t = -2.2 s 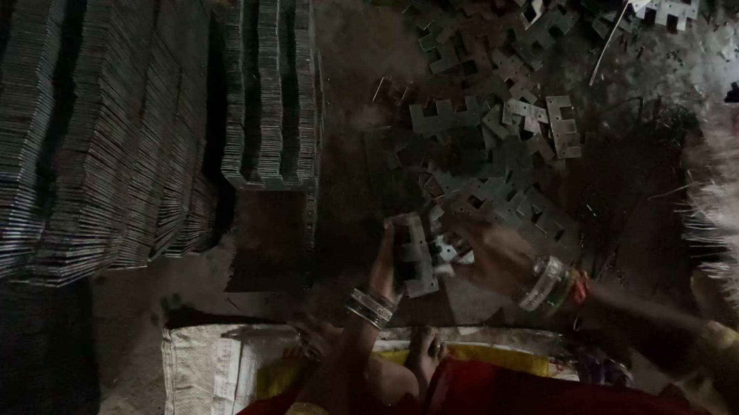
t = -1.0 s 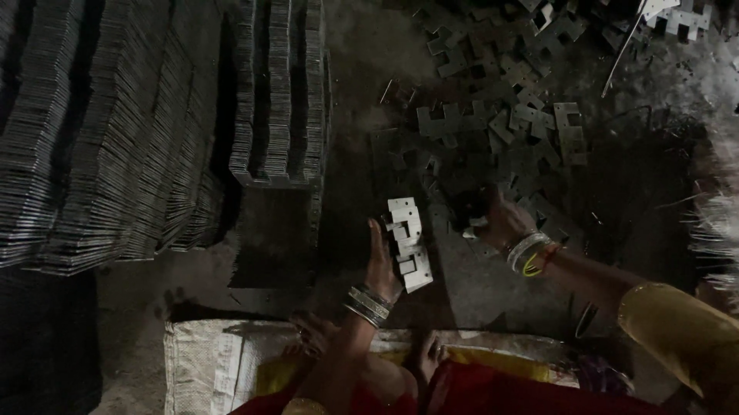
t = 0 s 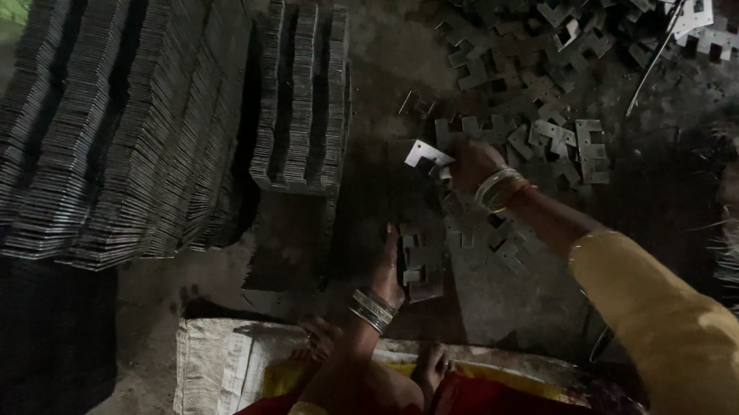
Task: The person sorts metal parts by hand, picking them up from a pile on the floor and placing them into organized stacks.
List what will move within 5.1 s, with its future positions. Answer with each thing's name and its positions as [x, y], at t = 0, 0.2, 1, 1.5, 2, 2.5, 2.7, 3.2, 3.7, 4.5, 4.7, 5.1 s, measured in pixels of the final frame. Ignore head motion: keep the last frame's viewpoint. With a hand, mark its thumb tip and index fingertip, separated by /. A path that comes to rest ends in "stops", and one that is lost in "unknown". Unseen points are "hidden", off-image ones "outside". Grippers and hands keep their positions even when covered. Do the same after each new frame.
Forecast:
first bunch of notched metal plates: [420, 263] [411, 252] [421, 253] [415, 264] [398, 250] [394, 251] [394, 251] [399, 258] stops
notched metal plate: [407, 163] [407, 163] [407, 163] [407, 163] [407, 163] [407, 163] [407, 163] [395, 171] [392, 204] hidden hidden hidden
left hand: [387, 236]/[408, 229] [378, 227]/[415, 230] [383, 235]/[388, 226] [392, 234]/[398, 230] [380, 230]/[383, 233] [379, 229]/[387, 228] [380, 230]/[387, 238] stops
right hand: [450, 170]/[452, 154] [460, 185]/[450, 175] [476, 182]/[475, 181] [442, 197]/[449, 163] [429, 198]/[451, 169] [434, 194]/[439, 164] [427, 201]/[433, 180] [412, 187]/[375, 175] [434, 195]/[421, 185] [447, 204]/[443, 181] [460, 161]/[454, 140] [456, 159]/[449, 127]

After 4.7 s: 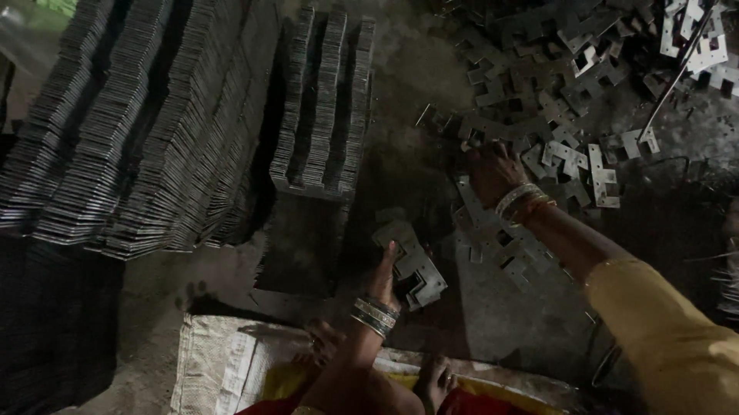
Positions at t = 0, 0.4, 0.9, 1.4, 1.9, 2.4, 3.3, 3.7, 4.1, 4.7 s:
left hand: [391, 245]/[393, 249] [388, 246]/[393, 245] [390, 246]/[387, 249] [389, 243]/[389, 246] [389, 243]/[403, 246] [404, 252]/[405, 247] [399, 258]/[416, 252] [400, 249]/[409, 256] [385, 245]/[396, 237] [386, 256]/[397, 247]
right hand: [474, 173]/[470, 153] [470, 171]/[465, 140] [464, 189]/[468, 158] [469, 195]/[474, 185] [470, 217]/[475, 204] [488, 251]/[495, 243] [504, 228]/[490, 196] [494, 214]/[492, 206] [443, 232]/[429, 214] [455, 243]/[443, 226]

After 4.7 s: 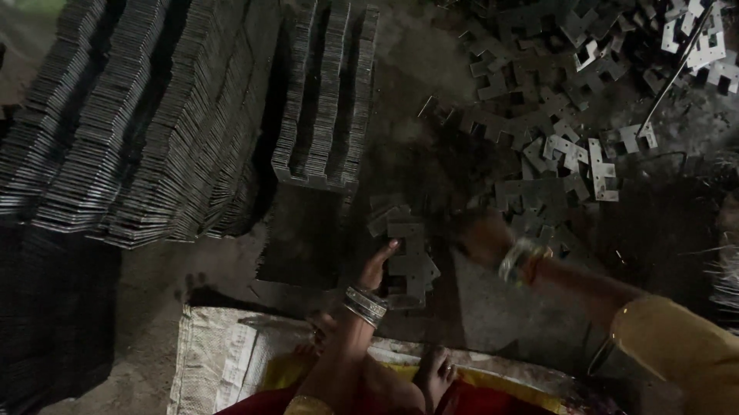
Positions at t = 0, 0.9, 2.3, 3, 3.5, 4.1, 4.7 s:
first bunch of notched metal plates: [406, 258] [402, 254] [402, 279] [413, 282] [459, 312] [441, 299] [441, 303]
left hand: [389, 250]/[400, 242] [374, 229]/[400, 229] [391, 274]/[403, 273] [411, 287]/[417, 284] [445, 328]/[447, 315] [420, 282]/[417, 269] [401, 277]/[404, 262]
right hand: [460, 238]/[448, 221] [459, 264]/[454, 237] [451, 296]/[471, 267] [471, 304]/[457, 285] [452, 347]/[464, 325] [448, 331]/[471, 296] [456, 335]/[488, 295]

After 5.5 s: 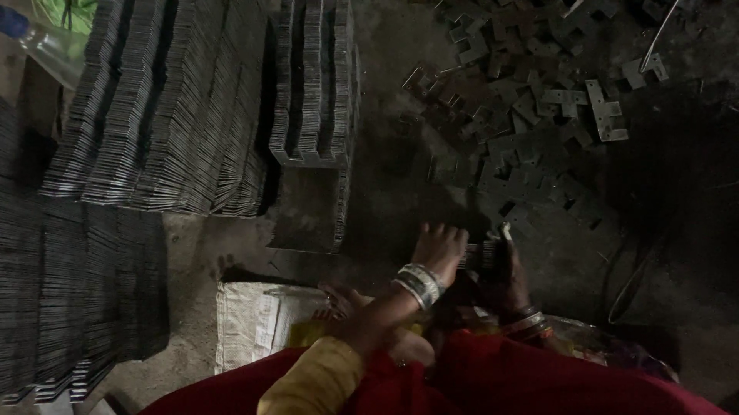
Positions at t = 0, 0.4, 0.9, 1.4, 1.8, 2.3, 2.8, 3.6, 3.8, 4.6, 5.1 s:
first bunch of notched metal plates: [476, 256] [438, 238] [287, 197] [306, 180] stops
second bunch of notched metal plates: hidden hidden hidden hidden hidden [451, 158] [439, 192] [412, 211] [400, 220] [393, 223] [390, 219]
left hand: [451, 268]/[461, 234] [428, 258]/[426, 217] [290, 226]/[288, 179] [401, 219]/[399, 192] [418, 162]/[398, 140] [452, 177]/[459, 158] [455, 213]/[447, 182] [411, 222]/[406, 207] [399, 218]/[396, 203] [390, 218]/[394, 209] [382, 230]/[383, 206]
right hand: [468, 270]/[500, 228] [467, 279]/[471, 257] [458, 290]/[478, 257] [490, 243]/[498, 224] [508, 207]/[519, 169] [557, 184]/[553, 159] [561, 194]/[559, 171] [468, 211]/[469, 192] [474, 210]/[479, 198] [452, 238]/[447, 218] [479, 239]/[469, 217]

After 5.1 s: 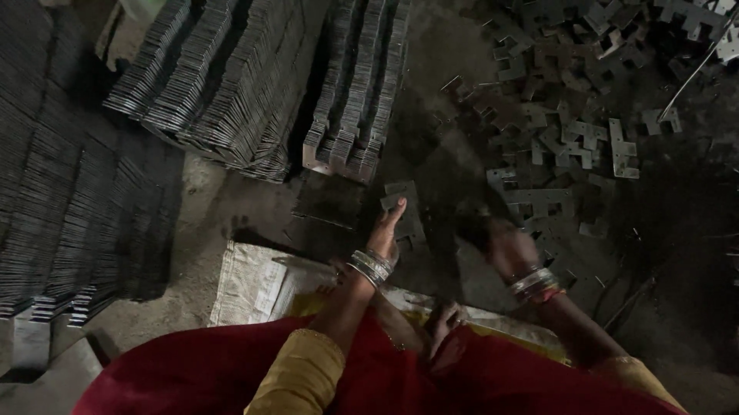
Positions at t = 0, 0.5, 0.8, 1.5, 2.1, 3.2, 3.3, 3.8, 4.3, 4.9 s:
second bunch of notched metal plates: [404, 214] [410, 226] [408, 234] [428, 241] [439, 241] [445, 247] [445, 248] [440, 245] stops
left hand: [395, 223]/[399, 201] [398, 218]/[406, 202] [380, 203]/[395, 202] [422, 222]/[426, 212] [419, 216]/[435, 213] [423, 223]/[434, 213] [428, 233]/[437, 217] [436, 240]/[449, 231] [422, 216]/[430, 209] [433, 229]/[440, 225]
right hand: [486, 250]/[480, 227] [472, 239]/[452, 214] [469, 238]/[455, 227] [499, 212]/[508, 196] [547, 219]/[547, 192] [558, 258]/[567, 243] [563, 255]/[572, 236] [549, 246]/[563, 230] [543, 247]/[517, 226] [568, 198]/[586, 169]

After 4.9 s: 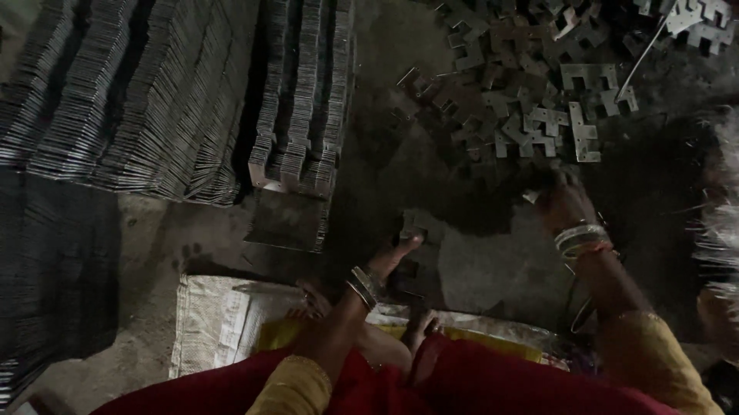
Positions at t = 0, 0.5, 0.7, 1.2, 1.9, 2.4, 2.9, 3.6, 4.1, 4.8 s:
second bunch of notched metal plates: [419, 251] [406, 251] [404, 250] [401, 242] [397, 245] [404, 246] [400, 246] [397, 245] [401, 243] [453, 249]
left hand: [406, 240]/[414, 234] [403, 240]/[413, 239] [397, 234]/[409, 231] [391, 230]/[399, 220] [381, 227]/[384, 210] [375, 215]/[406, 227] [395, 232]/[406, 228] [376, 222]/[396, 226] [387, 230]/[396, 227] [427, 265]/[425, 244]
right hand: [536, 198]/[552, 168] [489, 239]/[499, 213] [508, 234]/[512, 218] [475, 248]/[467, 229] [456, 253]/[445, 238] [447, 243]/[446, 221] [486, 235]/[503, 216] [458, 250]/[469, 221] [523, 237]/[517, 232] [476, 256]/[475, 234]

